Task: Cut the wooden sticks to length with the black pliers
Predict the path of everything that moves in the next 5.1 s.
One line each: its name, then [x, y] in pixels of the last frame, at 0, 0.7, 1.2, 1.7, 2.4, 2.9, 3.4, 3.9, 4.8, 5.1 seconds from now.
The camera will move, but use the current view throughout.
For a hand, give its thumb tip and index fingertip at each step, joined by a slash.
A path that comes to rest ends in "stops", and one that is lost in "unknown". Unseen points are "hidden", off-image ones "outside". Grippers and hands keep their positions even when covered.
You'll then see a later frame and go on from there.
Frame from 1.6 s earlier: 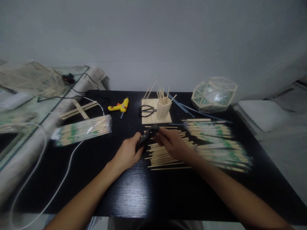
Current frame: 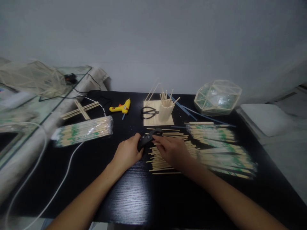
black pliers: [147, 138] [143, 132] [144, 131] [145, 132] [144, 133] [141, 131] [141, 133] [145, 136] stops
wooden stick: hidden hidden hidden hidden hidden [165, 131] [155, 132] hidden hidden hidden
left hand: [140, 146]/[140, 143] [139, 141]/[138, 138] [140, 140]/[139, 136] [140, 141]/[139, 137] [140, 140]/[139, 137] [141, 138]/[138, 139] [141, 139]/[139, 140] [142, 143]/[142, 139] [141, 143]/[142, 135] [141, 143]/[141, 134]
right hand: [156, 142]/[151, 137] [158, 142]/[160, 145] [150, 158]/[151, 159] [151, 157]/[151, 158] [216, 105]/[217, 107] [166, 131]/[163, 131] [155, 135]/[151, 132] [155, 133]/[156, 138] [155, 134]/[157, 143] [155, 134]/[156, 143]

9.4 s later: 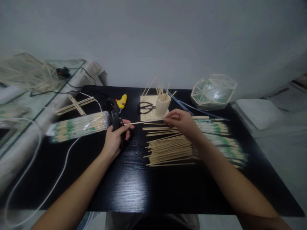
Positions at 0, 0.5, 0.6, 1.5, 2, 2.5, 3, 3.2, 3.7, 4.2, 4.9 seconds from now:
black pliers: [115, 117] [115, 118] [115, 118] [108, 116] [108, 115] [111, 118] [105, 123] [113, 124] [112, 127] [115, 129] [106, 121]
wooden stick: [146, 121] [147, 123] [147, 123] [140, 125] [138, 126] [139, 126] [138, 133] [135, 131] [135, 132] [134, 131] [135, 134]
short wooden stick: [156, 124] [156, 124] [156, 124] [159, 122] [151, 118] [145, 120] [136, 130] [134, 129] [136, 131] [136, 131] [137, 135]
left hand: [130, 124]/[129, 122] [130, 123]/[129, 120] [130, 122]/[129, 120] [125, 119]/[123, 123] [126, 120]/[124, 122] [127, 120]/[125, 124] [126, 124]/[124, 125] [131, 127]/[128, 127] [133, 131]/[130, 127] [135, 133]/[132, 131] [123, 132]/[124, 124]
right hand: [163, 119]/[167, 118] [162, 124]/[164, 123] [163, 124]/[164, 124] [170, 122]/[169, 122] [165, 121]/[160, 119] [156, 130]/[155, 128] [146, 143]/[144, 142] [144, 144]/[144, 143] [138, 141]/[136, 144] [137, 143]/[134, 144] [134, 143]/[134, 145]

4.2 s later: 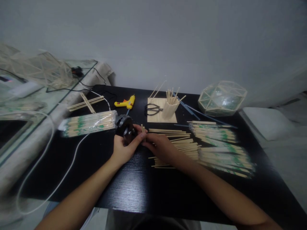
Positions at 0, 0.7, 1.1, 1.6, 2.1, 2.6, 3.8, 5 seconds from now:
black pliers: [126, 128] [119, 120] [121, 133] [132, 133] [132, 134] [131, 134] [145, 131] [146, 131]
wooden stick: [142, 131] [142, 134] [141, 133] [141, 131] [141, 131] [140, 131] [164, 139] [161, 136]
short wooden stick: [144, 131] [144, 135] [144, 134] [143, 132] [143, 133] [142, 133] [162, 124] [163, 124]
left hand: [145, 133]/[142, 131] [134, 131]/[134, 124] [115, 144]/[117, 127] [121, 143]/[123, 127] [119, 144]/[122, 132] [108, 144]/[118, 135] [148, 134]/[144, 135] [148, 137]/[143, 139]
right hand: [143, 144]/[141, 144] [141, 143]/[141, 145] [141, 142]/[141, 144] [141, 143]/[139, 143] [141, 143]/[139, 143] [140, 143]/[137, 143] [164, 125]/[163, 127] [155, 132]/[150, 132]

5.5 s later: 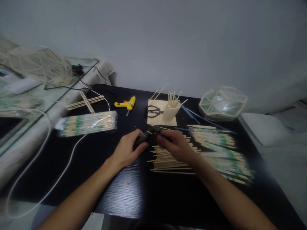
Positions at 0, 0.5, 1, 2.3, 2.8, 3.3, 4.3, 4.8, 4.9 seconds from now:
black pliers: [146, 135] [146, 136] [146, 136] [151, 145] [151, 144] [148, 135] [141, 130] [139, 129] [138, 129]
wooden stick: [160, 141] [160, 141] [162, 141] [181, 161] [181, 162] [175, 154] stops
left hand: [147, 142]/[144, 141] [147, 142]/[146, 140] [147, 143]/[142, 144] [154, 147]/[145, 152] [153, 147]/[142, 152] [150, 140]/[142, 145] [151, 140]/[148, 143] [150, 138]/[146, 142] [150, 137]/[145, 142]
right hand: [155, 137]/[162, 148] [156, 137]/[161, 148] [155, 137]/[159, 148] [158, 138]/[159, 139] [158, 137]/[159, 139] [164, 128]/[165, 129] [179, 115]/[182, 117] [224, 107]/[227, 104] [221, 108]/[227, 104]

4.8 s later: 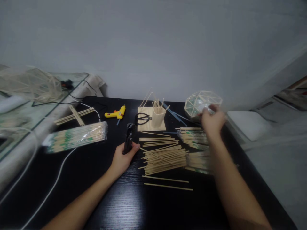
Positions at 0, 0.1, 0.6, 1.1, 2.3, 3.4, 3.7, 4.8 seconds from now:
black pliers: [129, 137] [128, 137] [125, 137] [122, 135] [138, 141] [128, 134] [121, 132] [124, 133]
wooden stick: [154, 155] [154, 155] [150, 163] [145, 153] [149, 143] [149, 141] [156, 135] [163, 124]
left hand: [140, 144]/[136, 149] [139, 144]/[136, 149] [137, 144]/[134, 149] [131, 140]/[131, 145] [135, 147]/[131, 146] [135, 140]/[130, 150] [131, 135]/[129, 144] [134, 138]/[132, 146]
right hand: [205, 110]/[208, 107] [203, 110]/[208, 106] [139, 150]/[140, 152] [139, 148]/[138, 148] [147, 141]/[145, 142] [145, 140]/[144, 139] [155, 134]/[150, 134] [164, 123]/[162, 121]

